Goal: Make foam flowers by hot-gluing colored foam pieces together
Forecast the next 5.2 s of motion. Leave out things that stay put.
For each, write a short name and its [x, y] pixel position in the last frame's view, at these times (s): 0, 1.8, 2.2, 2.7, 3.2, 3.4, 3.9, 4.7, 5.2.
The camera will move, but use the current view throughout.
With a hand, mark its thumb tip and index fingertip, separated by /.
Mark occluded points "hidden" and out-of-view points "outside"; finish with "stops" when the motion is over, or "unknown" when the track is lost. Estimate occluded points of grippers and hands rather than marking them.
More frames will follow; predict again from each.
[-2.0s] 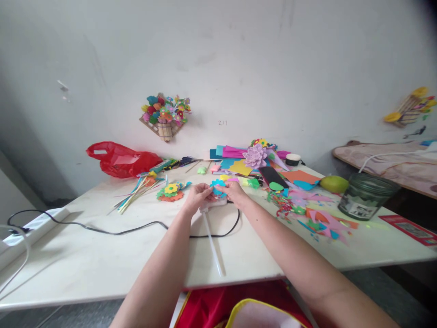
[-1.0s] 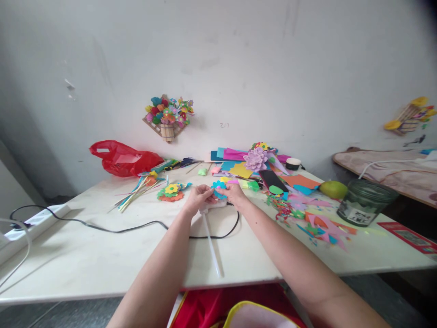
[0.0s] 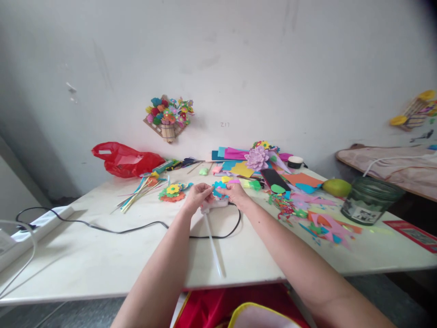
blue foam flower: [219, 189] hidden [168, 185] [171, 191] stops
right hand: [216, 189]/[220, 192] [234, 179]/[237, 186] [242, 180]/[242, 179] [251, 181]/[250, 180] [247, 184]/[247, 181] [239, 184]/[245, 185] [240, 186]/[242, 188] [238, 185]/[242, 183] [237, 183]/[240, 182]

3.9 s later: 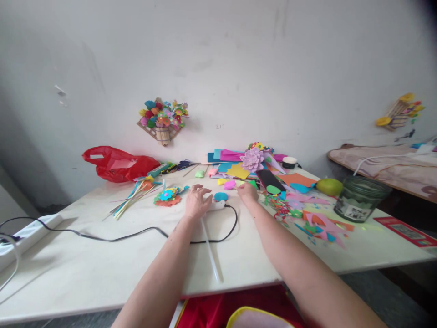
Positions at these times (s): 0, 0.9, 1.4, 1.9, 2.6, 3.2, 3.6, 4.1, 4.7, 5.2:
clear bag of pink clay: [230, 185] [230, 185] [228, 185] [225, 186] [203, 186] [206, 189] stops
left hand: [211, 195]/[211, 192] [210, 195]/[211, 191] [210, 196]/[211, 192] [211, 194]/[211, 190] [206, 188]/[204, 183] [208, 191]/[208, 185] [210, 193]/[208, 183] [209, 193]/[208, 185] stops
right hand: [236, 187]/[238, 190] [234, 187]/[238, 184] [233, 185]/[236, 183] [232, 182]/[235, 183] [213, 181]/[214, 181] [215, 185]/[214, 183] [215, 186]/[213, 184] [216, 188]/[213, 184] stops

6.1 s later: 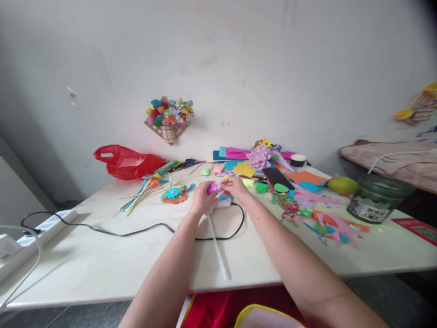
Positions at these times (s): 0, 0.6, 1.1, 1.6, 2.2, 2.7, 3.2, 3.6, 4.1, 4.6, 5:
clear bag of pink clay: [213, 188] [213, 185] [209, 187] [208, 187] [208, 187] [208, 186] [208, 187] [207, 186] [206, 186] [204, 186] [202, 186]
left hand: [218, 190]/[215, 183] [209, 183]/[206, 176] [213, 184]/[212, 185] [211, 183]/[209, 185] [212, 183]/[211, 186] [211, 183]/[211, 185] [215, 185]/[212, 187] [212, 185]/[211, 186] [214, 186]/[208, 182] [212, 186]/[206, 182] [209, 185]/[203, 182]

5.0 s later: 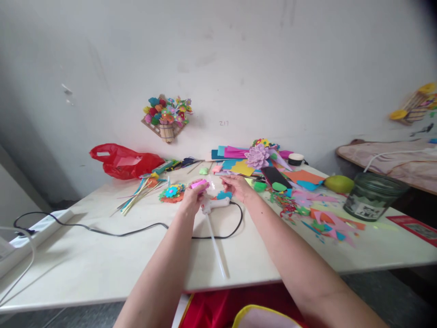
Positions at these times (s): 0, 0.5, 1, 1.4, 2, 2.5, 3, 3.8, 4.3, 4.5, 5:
clear bag of pink clay: [200, 185] [201, 185] [205, 187] [207, 188] [212, 184] [237, 183] hidden hidden hidden hidden hidden
left hand: [207, 184]/[202, 181] [208, 183]/[204, 181] [203, 178]/[205, 182] [205, 179]/[205, 182] [207, 179]/[208, 180] [208, 179]/[207, 177] [212, 182]/[215, 187] [206, 180]/[209, 186] [211, 182]/[213, 191] [212, 182]/[215, 192] [211, 182]/[213, 189]
right hand: [223, 179]/[223, 179] [222, 179]/[221, 180] [221, 182]/[221, 180] [217, 186]/[221, 188] [223, 186]/[224, 187] [240, 179]/[242, 183] [219, 183]/[218, 184] [222, 178]/[226, 182] [218, 180]/[220, 183] [215, 183]/[216, 183] [215, 180]/[212, 183]

